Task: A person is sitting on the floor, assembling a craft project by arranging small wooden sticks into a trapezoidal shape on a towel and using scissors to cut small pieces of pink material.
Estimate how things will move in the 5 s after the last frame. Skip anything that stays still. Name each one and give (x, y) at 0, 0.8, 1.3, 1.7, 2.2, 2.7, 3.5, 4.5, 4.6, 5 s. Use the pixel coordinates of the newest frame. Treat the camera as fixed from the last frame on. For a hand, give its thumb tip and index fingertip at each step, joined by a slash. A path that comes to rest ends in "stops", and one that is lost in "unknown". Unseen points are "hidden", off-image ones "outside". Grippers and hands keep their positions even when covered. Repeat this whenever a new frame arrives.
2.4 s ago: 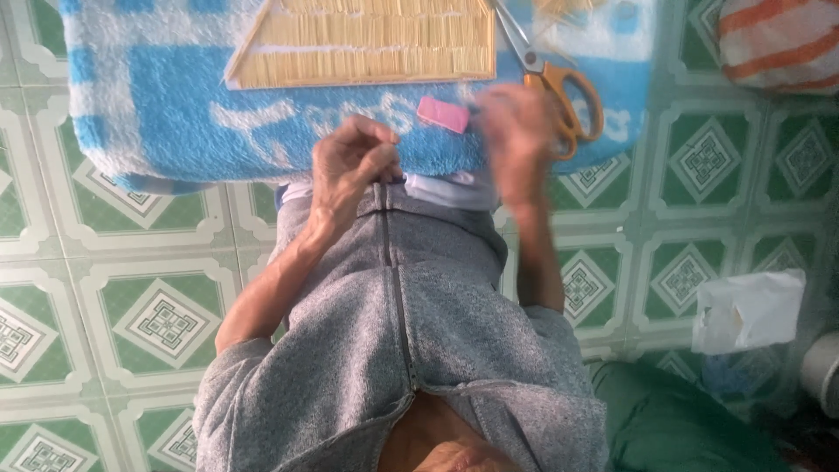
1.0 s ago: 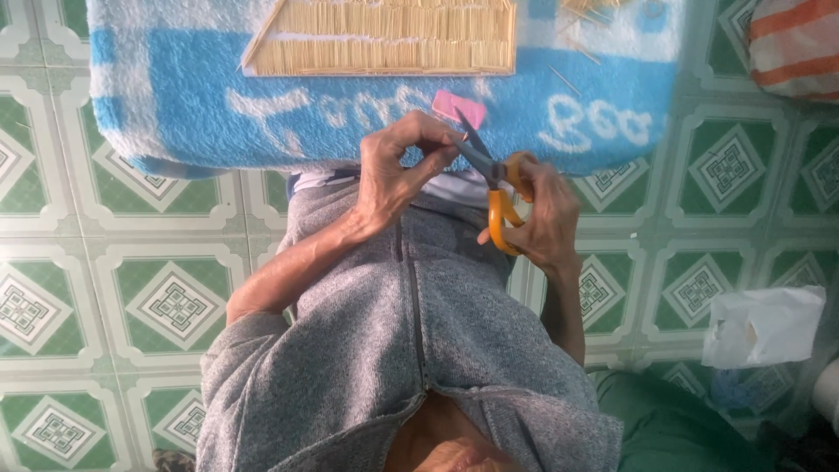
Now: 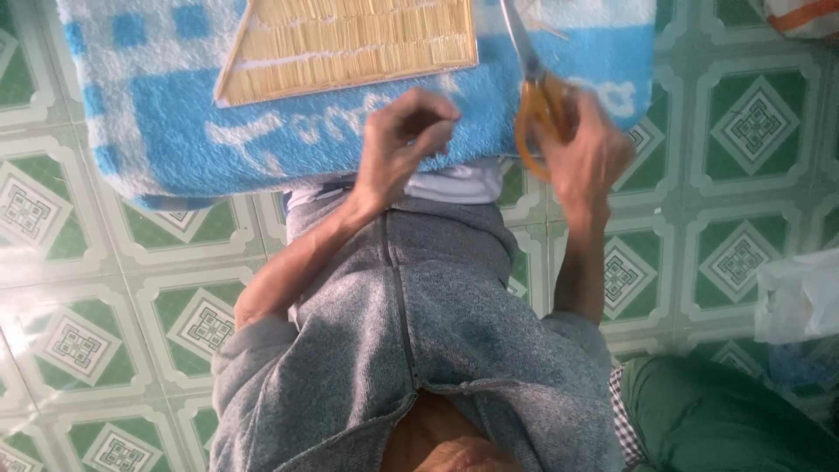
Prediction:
orange-handled scissors: (537, 94) (529, 65) stops
pink block: hidden (404, 126) (425, 114) (414, 111) (416, 105) (425, 103) (419, 109) stops
thin wooden stick: hidden (387, 153) (372, 155) (247, 118) hidden hidden hidden hidden hidden hidden
left hand: (451, 130)/(448, 121) (388, 164)/(387, 154) (378, 167)/(374, 150) (241, 121)/(244, 124) (337, 93)/(336, 98) (389, 83)/(384, 88) (165, 87)/(147, 76) (279, 93)/(278, 102) stops
right hand: (527, 114)/(558, 94) (411, 134)/(411, 109) (414, 127)/(426, 101) (418, 117)/(418, 109) (423, 114)/(421, 106) (431, 111)/(433, 105) (427, 119)/(426, 110) (421, 115)/(424, 113) stops

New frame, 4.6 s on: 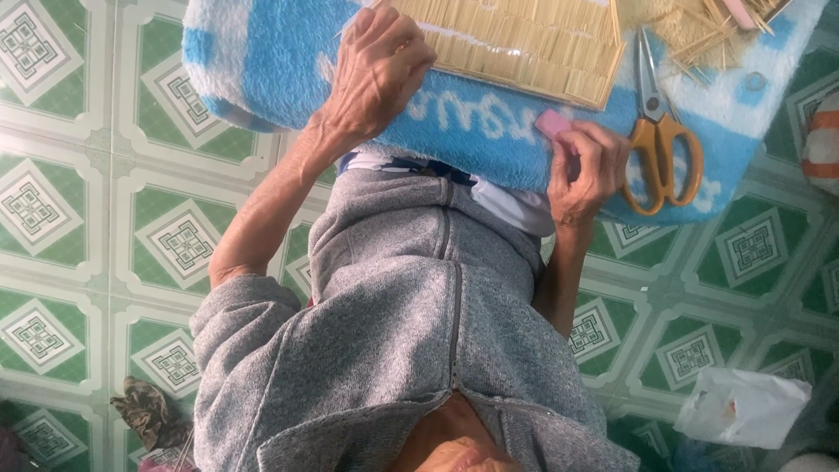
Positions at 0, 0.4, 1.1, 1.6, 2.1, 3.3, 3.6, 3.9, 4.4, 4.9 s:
thin wooden stick: hidden hidden hidden (428, 78) (421, 76) (428, 62) stops
left hand: (432, 53)/(426, 59) (431, 56)/(427, 60) (422, 68)/(420, 71) (409, 79)/(407, 78) (412, 83)/(411, 78) (420, 63)/(418, 47) (422, 58)/(417, 49) (421, 56)/(415, 49) stops
right hand: (556, 136)/(562, 136) (555, 134)/(562, 134) (559, 136)/(568, 135) (440, 80)/(448, 85) (442, 77)/(440, 77) (447, 44)/(447, 52) (446, 45)/(444, 55) (437, 54)/(445, 58) (443, 51)/(446, 57) (447, 53)/(448, 55)

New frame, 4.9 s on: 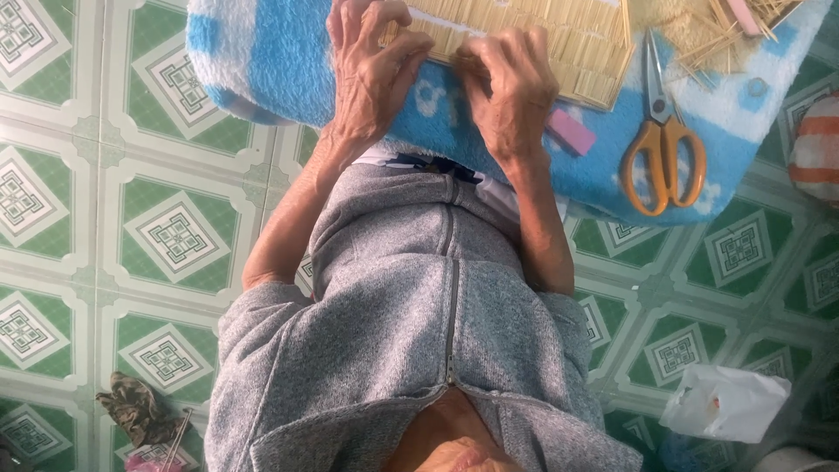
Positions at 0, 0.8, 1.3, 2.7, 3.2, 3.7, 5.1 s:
left hand: (434, 49)/(430, 44) (415, 36)/(417, 25) (421, 23)/(418, 25) (419, 21)/(417, 24) (566, 115)/(586, 89) (664, 127)/(663, 121) (643, 129)/(649, 124)
right hand: (460, 54)/(463, 56) (571, 128)/(578, 130) (722, 101)/(721, 103) (722, 87)/(734, 84) (685, 134)/(701, 117) (676, 154)/(696, 141) (632, 154)/(649, 148)

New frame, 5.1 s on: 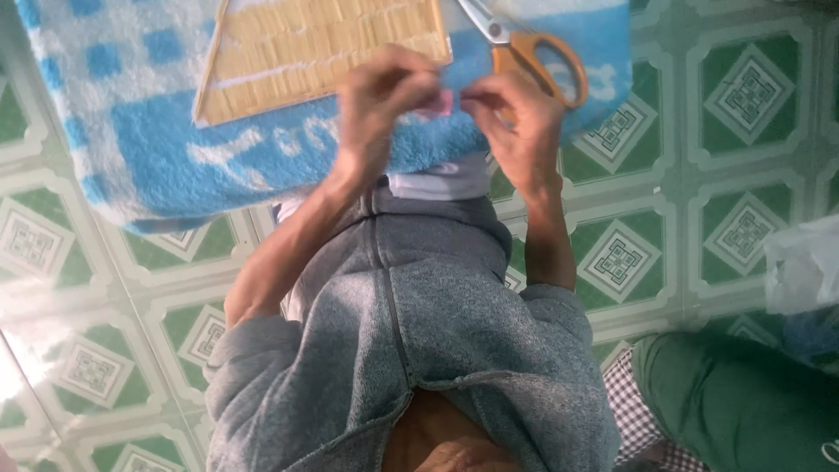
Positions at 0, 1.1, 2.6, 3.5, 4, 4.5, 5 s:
pink block: (438, 104) (429, 90) (441, 108) (392, 151) (430, 148) (396, 149) (402, 134)
thin wooden stick: (452, 102) (375, 147) (380, 154) (371, 162) (365, 166) (370, 169) (374, 172)
left hand: (429, 83)/(432, 75) (372, 168)/(379, 160) (378, 178)/(377, 168) (377, 181)/(375, 172) (362, 172)/(356, 168) (377, 187)/(376, 176) (376, 191)/(370, 176)
right hand: (459, 102)/(464, 89) (426, 127)/(418, 116) (425, 127)/(428, 106) (395, 143)/(390, 128) (416, 173)/(399, 142) (395, 146)/(393, 132) (397, 138)/(393, 122)

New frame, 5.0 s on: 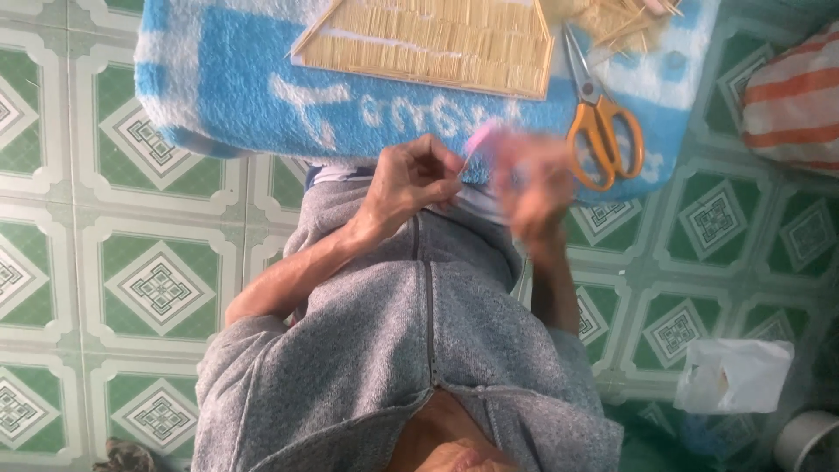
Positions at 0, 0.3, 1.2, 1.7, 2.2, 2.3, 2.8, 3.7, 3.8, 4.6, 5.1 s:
orange-handled scissors: (595, 111) (595, 111) (595, 111) (596, 104) (622, 141) (603, 165) (527, 198) (567, 160) (597, 132) (616, 81) (616, 81)
pink block: (485, 138) (532, 112) (490, 123) stops
thin wooden stick: (464, 165) (466, 149) (462, 148) (459, 143) (492, 137) (502, 141) (503, 136) hidden hidden hidden hidden
left hand: (461, 184)/(457, 167) (454, 174)/(463, 159) (448, 167)/(449, 157) (454, 162)/(453, 154) (485, 158)/(489, 145) (496, 158)/(504, 142) (499, 155)/(513, 143) (512, 165)/(532, 150) (511, 170)/(528, 156) (515, 149)/(510, 137) (392, 92)/(399, 85)
right hand: (499, 141)/(506, 124) (528, 141)/(531, 132) (491, 140)/(504, 119) (596, 144)/(622, 119) (629, 155)/(626, 149) (581, 183)/(598, 161) (498, 217)/(537, 183) (545, 177)/(581, 160) (577, 150)/(619, 136) (587, 160)/(592, 160) (569, 138)/(568, 123)

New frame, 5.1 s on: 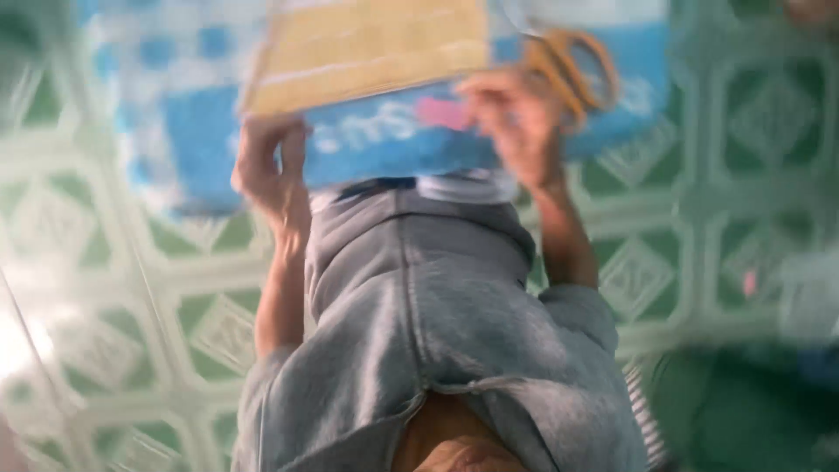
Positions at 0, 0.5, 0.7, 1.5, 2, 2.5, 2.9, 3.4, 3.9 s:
thin wooden stick: hidden (336, 131) (322, 148) (334, 64) (345, 75) (354, 84) stops
left hand: (298, 135)/(298, 128) (223, 144)/(210, 139) (198, 150)/(185, 144) (268, 120)/(261, 120) (279, 107)/(271, 105) (292, 103)/(291, 104) (352, 82)/(341, 79) (347, 77)/(339, 82) (347, 77)/(342, 82)
right hand: (476, 101)/(464, 89) (343, 133)/(342, 128) (328, 145)/(328, 142) (336, 59)/(336, 58) (370, 56)/(379, 60) (353, 74)/(360, 76) (349, 76)/(354, 77) (354, 76)/(355, 76) (362, 70)/(362, 72)

